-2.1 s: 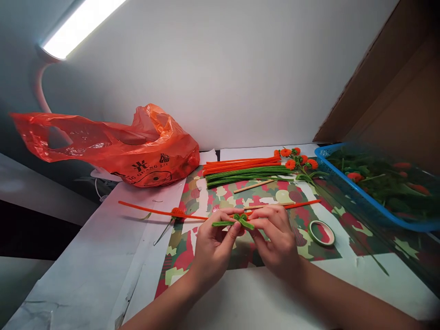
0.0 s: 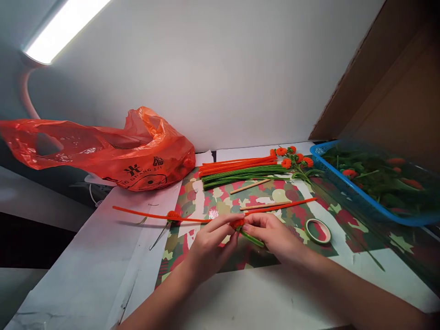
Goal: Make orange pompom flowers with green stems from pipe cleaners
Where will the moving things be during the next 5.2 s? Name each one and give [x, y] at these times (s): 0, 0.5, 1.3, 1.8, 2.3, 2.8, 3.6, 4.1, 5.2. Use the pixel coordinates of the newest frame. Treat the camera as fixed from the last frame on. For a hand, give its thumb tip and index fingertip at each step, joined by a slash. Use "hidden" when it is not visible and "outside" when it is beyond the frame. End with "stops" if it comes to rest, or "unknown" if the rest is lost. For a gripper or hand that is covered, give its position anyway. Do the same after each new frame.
orange pompom flower with short green stem: [240, 226] [235, 221] [240, 225] [238, 218] [237, 217] [243, 224] [237, 228] [241, 229] [239, 224]
left hand: [234, 234]/[240, 244] [235, 221]/[226, 233] [234, 234]/[237, 244] [233, 229]/[235, 239] [240, 228]/[240, 239] [240, 235]/[241, 245] [242, 230]/[235, 242] [247, 235]/[238, 248] [238, 227]/[239, 217]
right hand: [240, 225]/[244, 234] [247, 222]/[240, 218] [246, 234]/[254, 237] [249, 218]/[248, 226] [246, 217]/[249, 227] [245, 219]/[252, 231] [245, 227]/[239, 226] [245, 228]/[245, 234] [247, 224]/[243, 226]

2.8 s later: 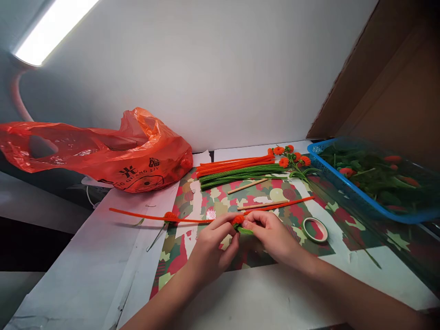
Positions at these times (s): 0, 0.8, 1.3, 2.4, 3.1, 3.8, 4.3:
orange pompom flower with short green stem: [239, 224] [233, 228] [237, 229] [235, 224] [235, 227] [232, 229] [232, 231]
left hand: [237, 236]/[237, 245] [238, 230]/[232, 242] [244, 236]/[234, 248] [235, 227]/[236, 217] [236, 232]/[233, 225] [233, 224]/[232, 225] [234, 222]/[230, 232]
right hand: [242, 219]/[248, 231] [241, 227]/[236, 227] [242, 228]/[241, 234] [243, 224]/[239, 226] [241, 228]/[238, 228] [239, 234]/[237, 233] [241, 227]/[226, 226]

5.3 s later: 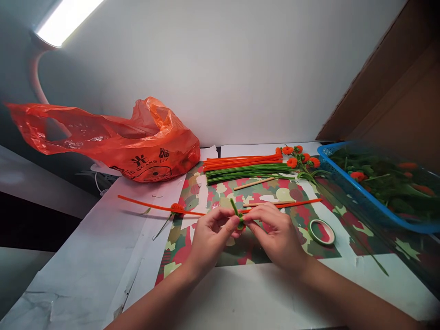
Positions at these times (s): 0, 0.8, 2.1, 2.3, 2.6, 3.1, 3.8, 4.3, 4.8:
left hand: [239, 215]/[238, 220] [238, 226]/[236, 235] [236, 232]/[240, 243] [238, 221]/[233, 231] [240, 219]/[232, 228] [239, 234]/[243, 243] [244, 228]/[235, 223] [244, 225]/[238, 219] [253, 234]/[248, 226]
right hand: [249, 221]/[242, 225] [247, 220]/[249, 221] [248, 223]/[250, 229] [248, 223]/[248, 215] [252, 219]/[244, 222] [245, 224]/[250, 233] [247, 219]/[243, 214] [248, 220]/[244, 210] [251, 224]/[243, 225]

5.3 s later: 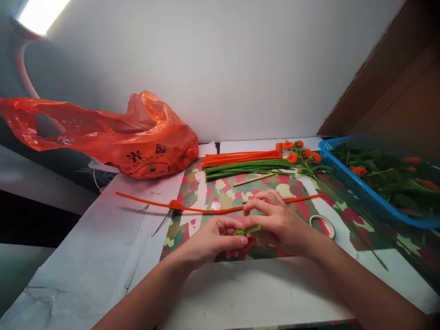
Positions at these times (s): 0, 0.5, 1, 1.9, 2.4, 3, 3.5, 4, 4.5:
orange pompom flower with short green stem: [244, 234] [239, 224] [243, 234] [235, 225] [235, 219] [240, 219] [244, 228] [242, 222] [239, 218]
left hand: [251, 241]/[252, 243] [246, 229]/[245, 227] [250, 240]/[244, 235] [242, 227]/[245, 225] [242, 221]/[235, 215] [243, 222]/[238, 217] [243, 224]/[240, 223] [241, 215]/[233, 220] [242, 218]/[238, 213]
right hand: [251, 228]/[244, 230] [247, 223]/[251, 230] [251, 238]/[246, 232] [245, 222]/[256, 233] [253, 212]/[249, 224] [248, 218]/[252, 222] [251, 213]/[249, 228] [246, 224]/[236, 218] [247, 220]/[243, 216]

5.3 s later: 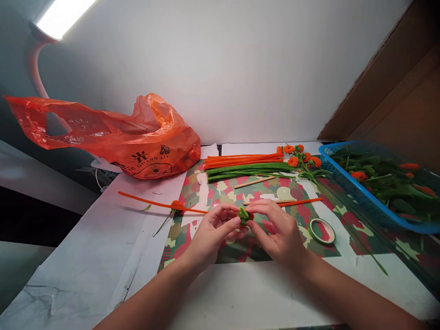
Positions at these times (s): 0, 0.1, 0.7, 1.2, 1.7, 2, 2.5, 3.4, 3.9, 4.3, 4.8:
left hand: [242, 219]/[239, 213] [243, 219]/[238, 213] [246, 222]/[237, 216] [241, 222]/[242, 223] [246, 219]/[234, 214] [247, 225]/[238, 221] [244, 224]/[240, 223] [241, 213]/[238, 216] [243, 215]/[236, 212] [244, 218]/[235, 218] [245, 219]/[241, 208]
right hand: [253, 222]/[248, 217] [254, 219]/[252, 221] [249, 219]/[251, 220] [246, 216]/[250, 225] [249, 214]/[252, 226] [248, 216]/[255, 230] [250, 218]/[248, 222] [248, 222]/[247, 214] [248, 223]/[242, 210] [249, 223]/[245, 212] [253, 223]/[242, 223]

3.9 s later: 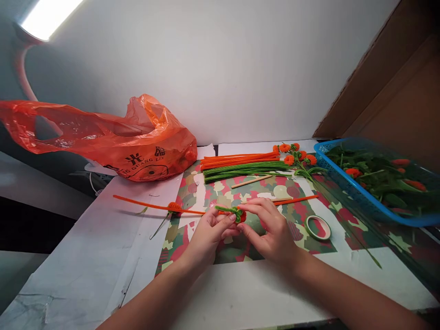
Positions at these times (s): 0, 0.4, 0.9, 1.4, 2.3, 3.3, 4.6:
orange pompom flower with short green stem: [238, 215] [240, 216] [241, 218] [239, 224] [235, 222] [241, 231] [242, 220]
left hand: [239, 215]/[232, 212] [241, 218]/[232, 218] [241, 219]/[238, 208] [242, 217]/[246, 220] [237, 214]/[240, 229] [243, 216]/[232, 236] [242, 220]/[245, 222]
right hand: [245, 222]/[239, 210] [245, 223]/[241, 211] [250, 222]/[239, 223] [251, 228]/[240, 229] [247, 233]/[237, 236] [245, 231]/[240, 238] [250, 215]/[244, 217]

